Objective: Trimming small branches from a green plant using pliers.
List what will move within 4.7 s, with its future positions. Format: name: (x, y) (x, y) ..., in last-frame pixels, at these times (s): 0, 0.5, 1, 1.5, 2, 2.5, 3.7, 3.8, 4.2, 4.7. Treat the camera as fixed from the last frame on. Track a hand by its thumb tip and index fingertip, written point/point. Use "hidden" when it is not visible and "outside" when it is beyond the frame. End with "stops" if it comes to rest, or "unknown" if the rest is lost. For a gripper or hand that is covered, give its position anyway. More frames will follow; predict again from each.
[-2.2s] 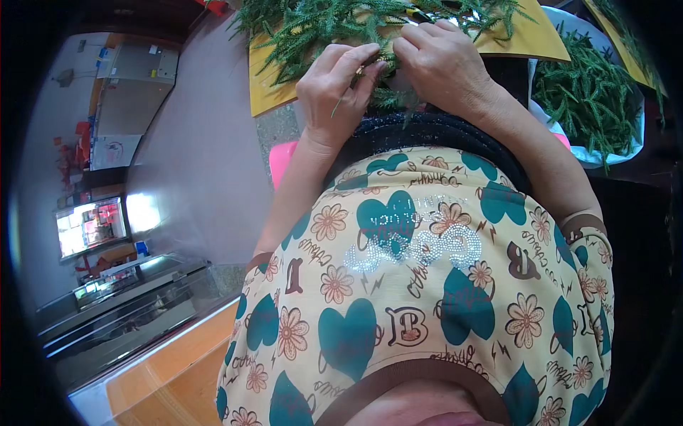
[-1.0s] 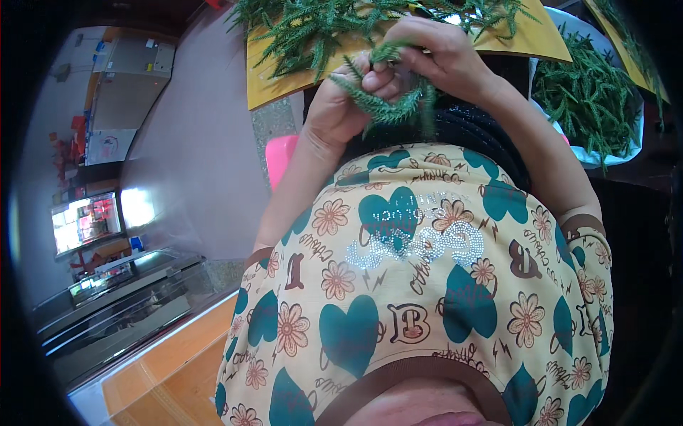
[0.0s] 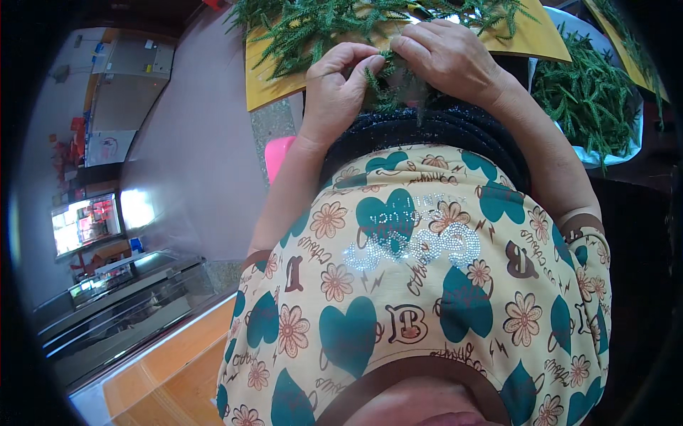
green fir sprig: (386, 77) (382, 78) (400, 89) (381, 91) (383, 96) (392, 89) (403, 59) (382, 39) outside hidden
left hand: (380, 55)/(378, 55) (370, 56)/(373, 56) (386, 72)/(393, 70) (371, 59)/(381, 69) (376, 62)/(387, 81) (387, 65)/(378, 64) (370, 53)/(371, 48) (359, 43)/(362, 38) outside outside
right hand: (406, 56)/(397, 40) (404, 55)/(399, 45) (404, 62)/(390, 43) (410, 74)/(394, 55) (409, 79)/(401, 60) (398, 69)/(398, 73) (409, 20)/(400, 34) (414, 13)/(404, 30) (396, 26)/(397, 51) (369, 59)/(386, 73)

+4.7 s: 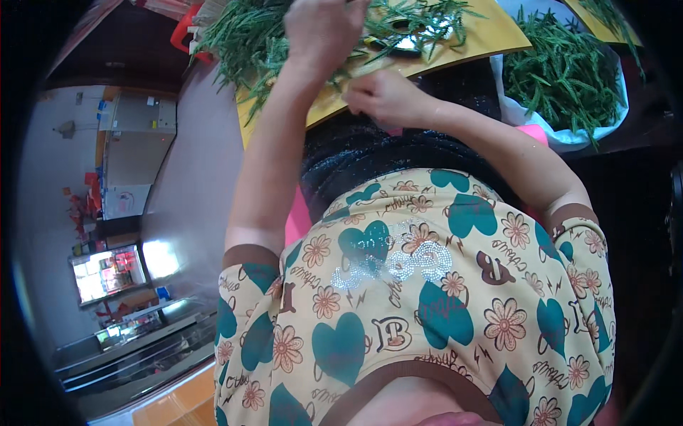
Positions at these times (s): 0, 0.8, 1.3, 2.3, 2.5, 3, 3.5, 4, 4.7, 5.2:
green fir sprig: hidden hidden hidden outside (323, 3) (314, 41) (329, 36) (339, 43) (354, 46) (351, 54)
left hand: outside outside outside outside (354, 3)/(382, 12) (284, 9)/(284, 3) (303, 22)/(302, 15) (307, 28)/(298, 24) (346, 52)/(339, 48) (343, 50)/(347, 58)
right hand: (342, 101)/(361, 109) (349, 124)/(364, 121) (347, 98)/(363, 100) outside outside (355, 51)/(348, 43) (369, 10)/(349, 13) (378, 16)/(358, 9) (366, 52)/(367, 46) (373, 55)/(366, 48)

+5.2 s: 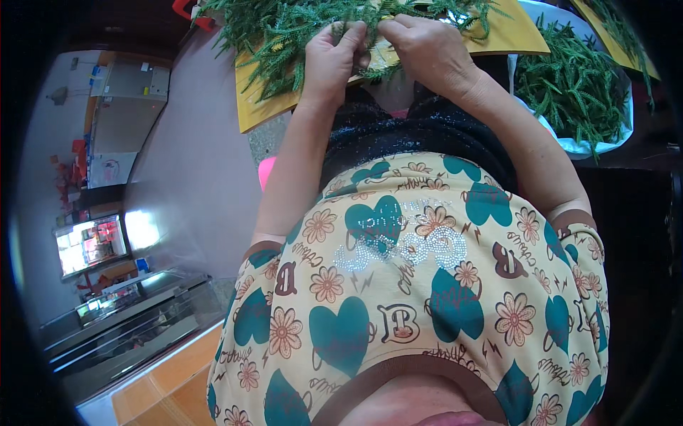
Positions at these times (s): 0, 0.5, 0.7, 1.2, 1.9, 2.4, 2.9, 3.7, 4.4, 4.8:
green fir sprig: (369, 30) (365, 37) (365, 39) (361, 43) (369, 52) (363, 63) (382, 72) (368, 69) (377, 70) (374, 77)
left hand: (362, 25)/(364, 33) (353, 26)/(355, 31) (360, 23)/(362, 31) (358, 26)/(360, 34) (366, 37)/(363, 41) (344, 45)/(355, 67) (368, 55)/(359, 59) (360, 51)/(354, 64) (363, 47)/(366, 54) (367, 58)/(368, 68)
right hand: (392, 35)/(385, 27) (388, 29)/(384, 9) (376, 32)/(375, 13) (380, 41)/(362, 15) (388, 37)/(380, 21) (389, 52)/(370, 44) (374, 54)/(376, 65) (377, 57)/(375, 40) (392, 54)/(391, 42) (387, 57)/(388, 49)

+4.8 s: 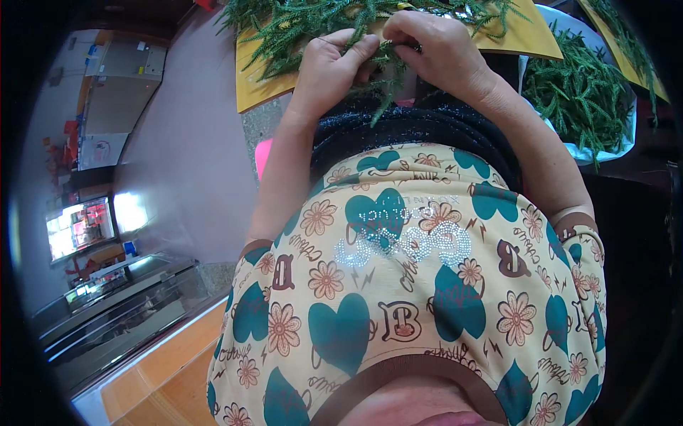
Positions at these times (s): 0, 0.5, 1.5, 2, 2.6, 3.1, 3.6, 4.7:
green fir sprig: (384, 62) (376, 78) (390, 72) (400, 48) (375, 32) (339, 1) hidden hidden
left hand: (378, 42)/(377, 52) (360, 39)/(363, 60) (376, 52)/(375, 46) (387, 54)/(384, 34) (348, 37)/(351, 22) outside (248, 74)/(242, 57) (286, 140)/(283, 134)
right hand: (400, 43)/(403, 35) (399, 53)/(380, 38) (390, 45)/(389, 56) (408, 28)/(413, 40) (406, 12)/(405, 23) outside (419, 2)/(419, 9) (393, 94)/(397, 91)

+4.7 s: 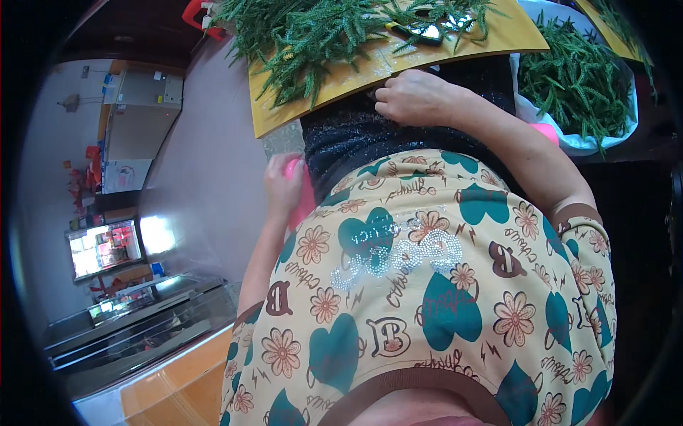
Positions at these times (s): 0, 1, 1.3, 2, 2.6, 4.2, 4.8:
right hand: (393, 111)/(396, 107) (405, 77)/(414, 71) (405, 75)/(413, 70) (405, 77)/(409, 70) stops

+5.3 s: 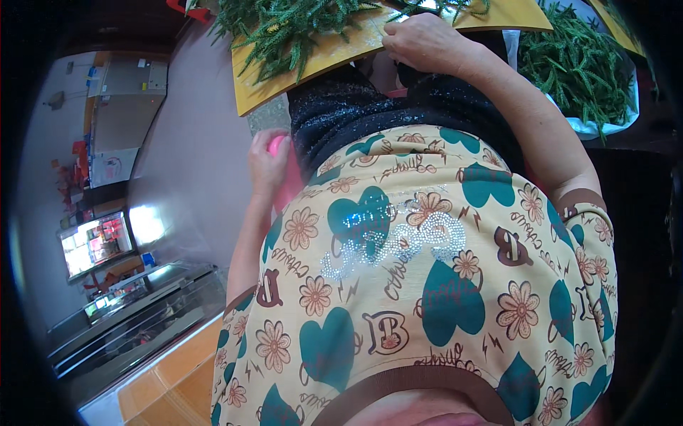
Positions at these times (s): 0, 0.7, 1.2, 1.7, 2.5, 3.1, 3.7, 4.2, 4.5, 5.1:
right hand: (395, 50)/(402, 44) (393, 49)/(400, 44) (391, 51)/(398, 45) (386, 52)/(396, 46) (391, 49)/(395, 46) (364, 52)/(365, 46) (354, 33)/(351, 29) (367, 77)/(355, 66) (469, 110)/(454, 82) (489, 176)/(493, 162)

